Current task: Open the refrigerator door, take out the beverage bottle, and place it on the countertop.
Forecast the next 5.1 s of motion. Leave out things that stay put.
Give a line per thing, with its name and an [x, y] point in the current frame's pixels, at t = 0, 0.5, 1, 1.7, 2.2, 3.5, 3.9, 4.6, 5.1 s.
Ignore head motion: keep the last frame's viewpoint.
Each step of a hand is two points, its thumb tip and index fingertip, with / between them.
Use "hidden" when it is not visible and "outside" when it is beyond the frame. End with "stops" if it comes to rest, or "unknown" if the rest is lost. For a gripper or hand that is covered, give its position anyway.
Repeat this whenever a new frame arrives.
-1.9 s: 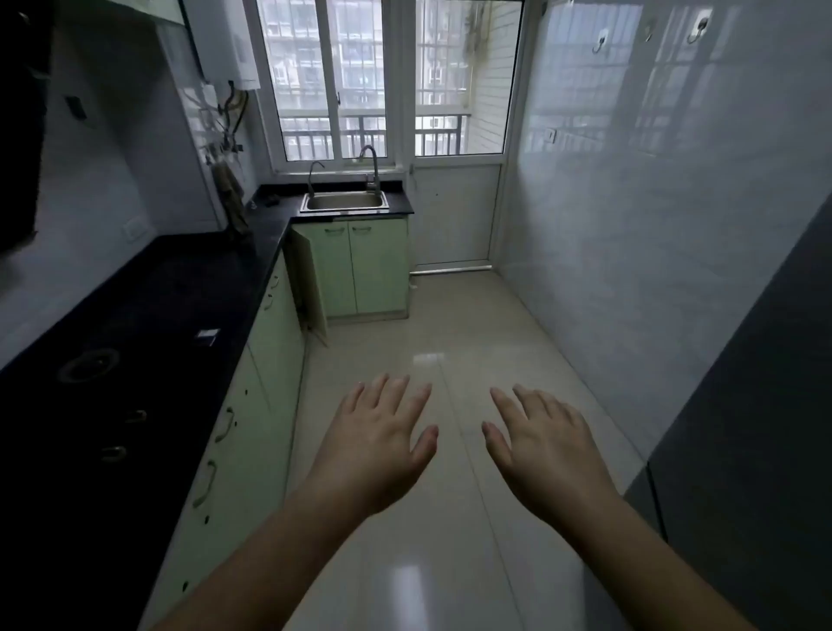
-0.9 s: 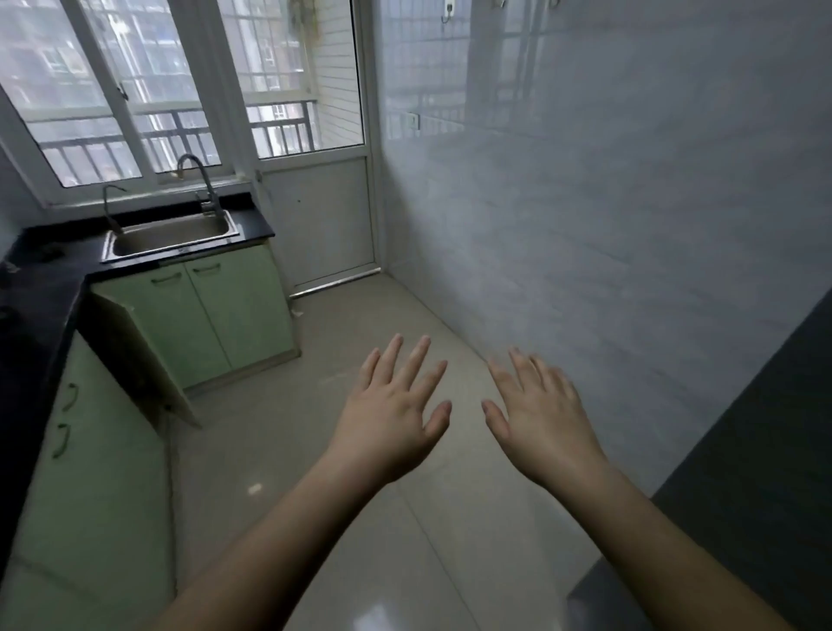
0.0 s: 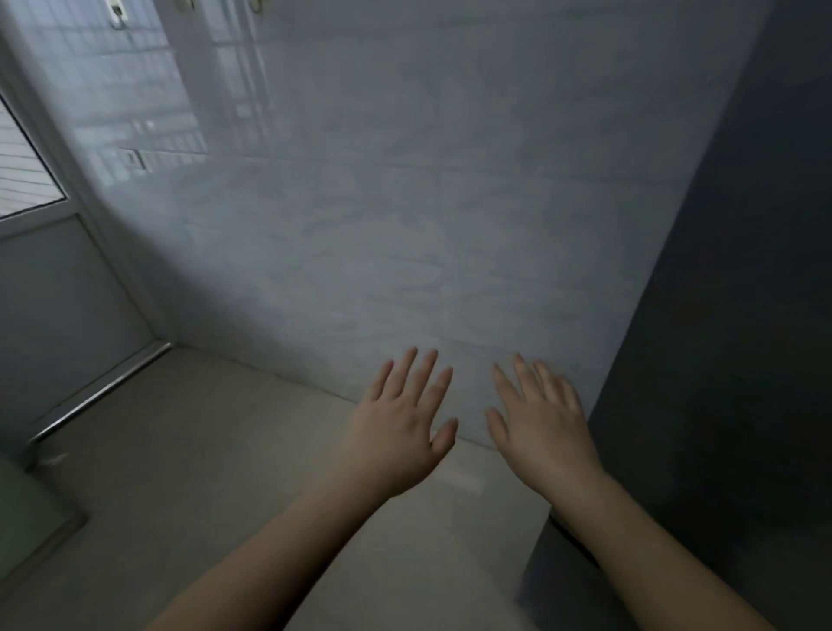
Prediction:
dark gray upper refrigerator door: [741, 338] [741, 338] [741, 338] outside outside outside outside hidden hidden
left hand: [456, 418]/[446, 366] [502, 377]/[506, 342] [506, 373]/[538, 343] [552, 392]/[569, 365] [570, 421]/[592, 388] [489, 539]/[543, 548] [622, 608]/[731, 572] unknown
right hand: [487, 400]/[495, 354] [528, 377]/[546, 341] [545, 384]/[577, 379] [653, 325]/[666, 294] [646, 328]/[651, 289] [584, 576]/[626, 545] outside unknown

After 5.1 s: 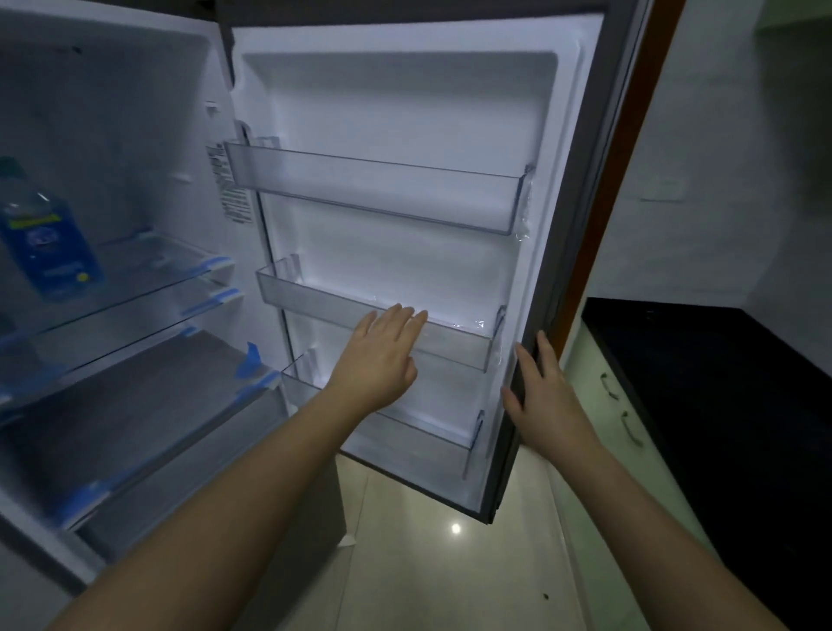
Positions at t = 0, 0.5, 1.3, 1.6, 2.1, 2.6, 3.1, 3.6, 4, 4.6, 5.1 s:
blue beverage bottle: [42, 234] [42, 234] [42, 234] [42, 234] [42, 234] [42, 234] [42, 234] [42, 234] [45, 235] [53, 232] [63, 238]
left hand: [404, 359]/[418, 311] [436, 334]/[448, 286] [372, 312]/[367, 278] [305, 331]/[299, 290] [152, 336]/[137, 298] [42, 314]/[19, 269] [47, 279]/[9, 242] [55, 228]/outside [65, 232]/[12, 206] [75, 223]/[13, 206] [81, 225]/[29, 202]
right hand: [502, 385]/[519, 341] [483, 349]/[494, 307] [463, 304]/[472, 284] [401, 305]/[405, 284] [261, 302]/[261, 273] [136, 287]/[146, 271] [87, 272]/[93, 262] [95, 277]/[95, 248] [96, 275]/[107, 248] [118, 262]/[108, 269] [107, 274]/[95, 275]

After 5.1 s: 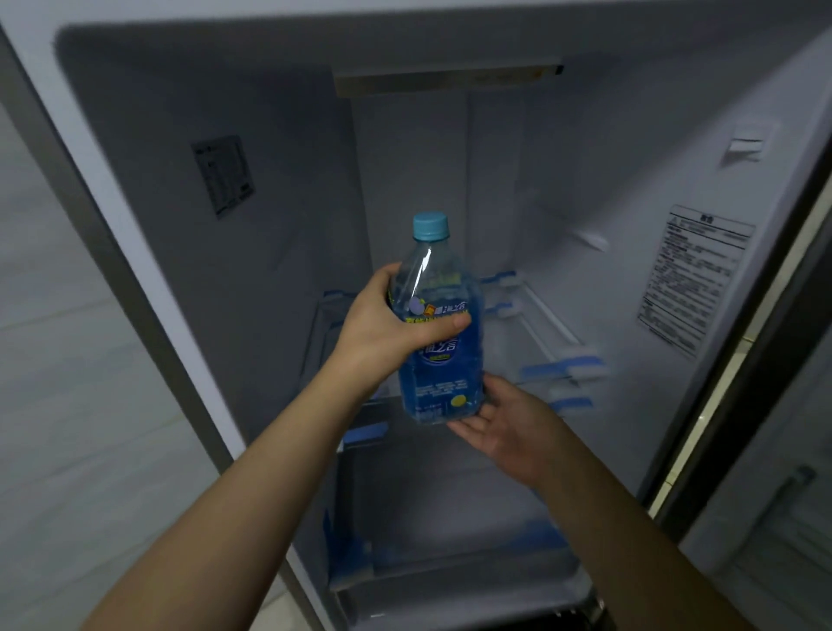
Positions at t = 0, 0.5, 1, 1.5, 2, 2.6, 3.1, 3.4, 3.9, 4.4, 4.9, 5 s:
blue beverage bottle: [438, 328] [400, 439] outside hidden hidden hidden hidden hidden hidden hidden hidden hidden
left hand: [462, 326]/[425, 277] [418, 472]/[398, 372] outside/[636, 588] unknown
right hand: [463, 382]/[449, 372] [449, 491]/[417, 478] outside unknown

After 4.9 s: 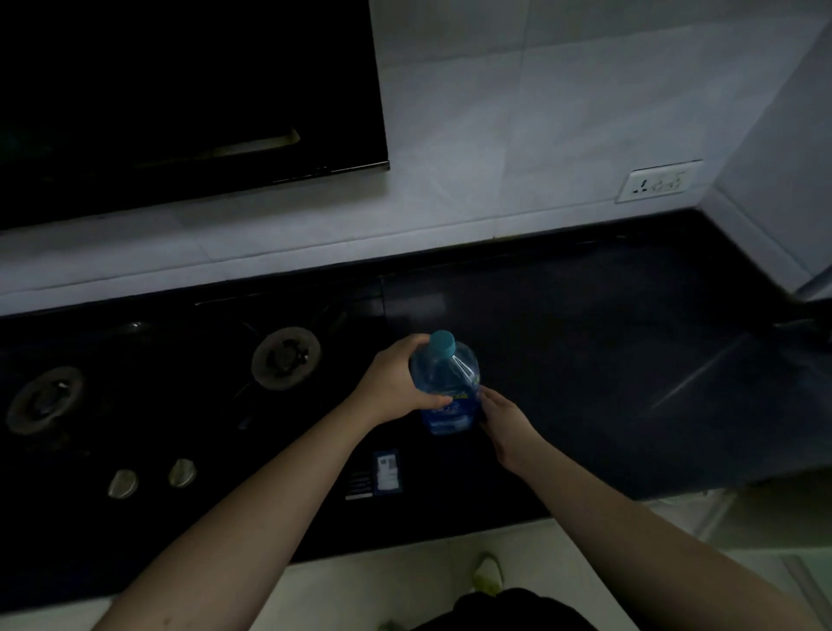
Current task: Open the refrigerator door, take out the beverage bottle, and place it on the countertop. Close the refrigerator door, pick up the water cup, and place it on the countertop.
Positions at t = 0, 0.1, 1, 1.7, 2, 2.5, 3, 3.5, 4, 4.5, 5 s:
left hand: [450, 403]/[439, 347] [448, 396]/[437, 342] [442, 390]/[429, 336] [420, 403]/[397, 376] [400, 449]/[379, 417] outside/[296, 571] outside outside outside unknown
right hand: [473, 396]/[461, 390] [472, 388]/[460, 383] [462, 385]/[454, 379] [464, 389]/[463, 396] [448, 428]/[453, 428] [390, 585]/[398, 530] outside outside outside outside outside

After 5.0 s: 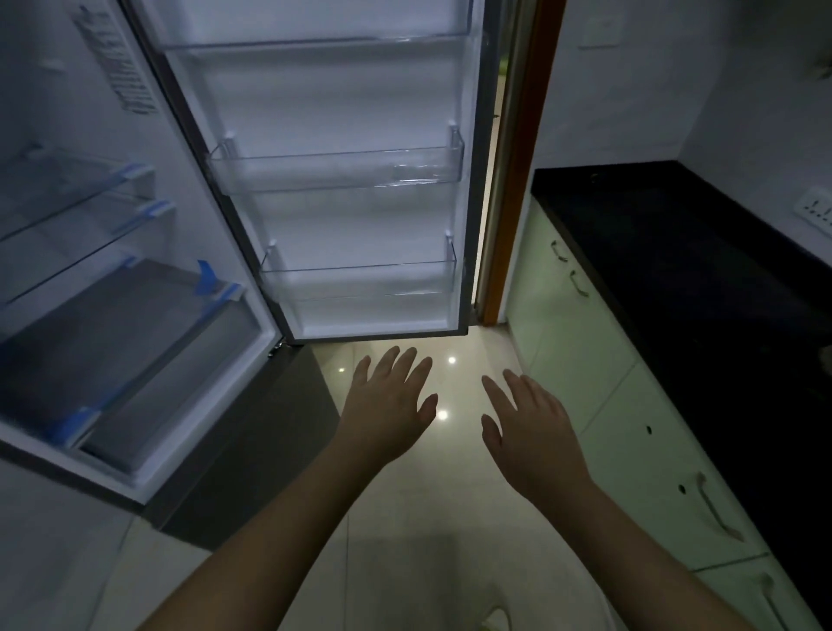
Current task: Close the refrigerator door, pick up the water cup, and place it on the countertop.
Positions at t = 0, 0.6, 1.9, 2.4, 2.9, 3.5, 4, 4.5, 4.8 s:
dark gray upper refrigerator door: [345, 150] [345, 150] [353, 159] [371, 182] [368, 199] [269, 200] [167, 210] [120, 234] [71, 218]
left hand: [438, 392]/[428, 352] [457, 322]/[445, 291] [452, 307]/[437, 275] [443, 318]/[427, 282] [410, 368]/[391, 330] [374, 343]/[361, 288] [241, 406]/[181, 349] [101, 402]/[6, 362] [53, 359]/outside
right hand: [486, 429]/[493, 388] [491, 328]/[494, 296] [475, 257]/[479, 234] [470, 257]/[479, 225] [467, 312]/[468, 283] [377, 406]/[366, 365] [271, 459]/[251, 400] [209, 448]/[155, 414] [189, 415]/[130, 396]

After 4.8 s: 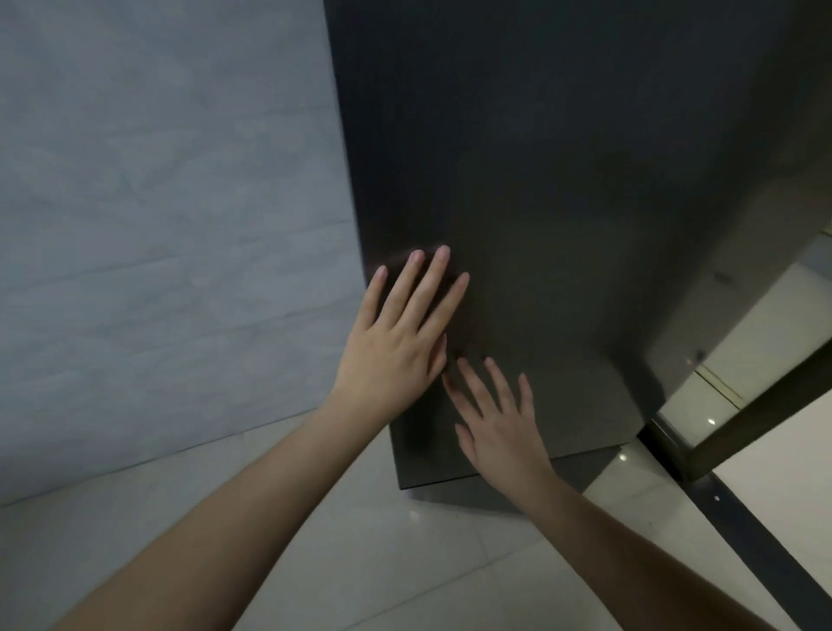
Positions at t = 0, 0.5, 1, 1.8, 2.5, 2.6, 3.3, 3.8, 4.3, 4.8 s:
dark gray upper refrigerator door: [572, 221] [531, 212] [555, 216] [535, 260] [535, 260] [535, 260] [535, 260] [535, 260] hidden hidden
left hand: [440, 332]/[451, 271] [439, 301]/[444, 249] [422, 293]/[429, 247] [500, 381]/[510, 343] outside outside outside outside outside outside
right hand: [463, 430]/[454, 377] [447, 395]/[443, 344] [436, 372]/[437, 319] [508, 418]/[532, 388] outside outside outside outside outside unknown

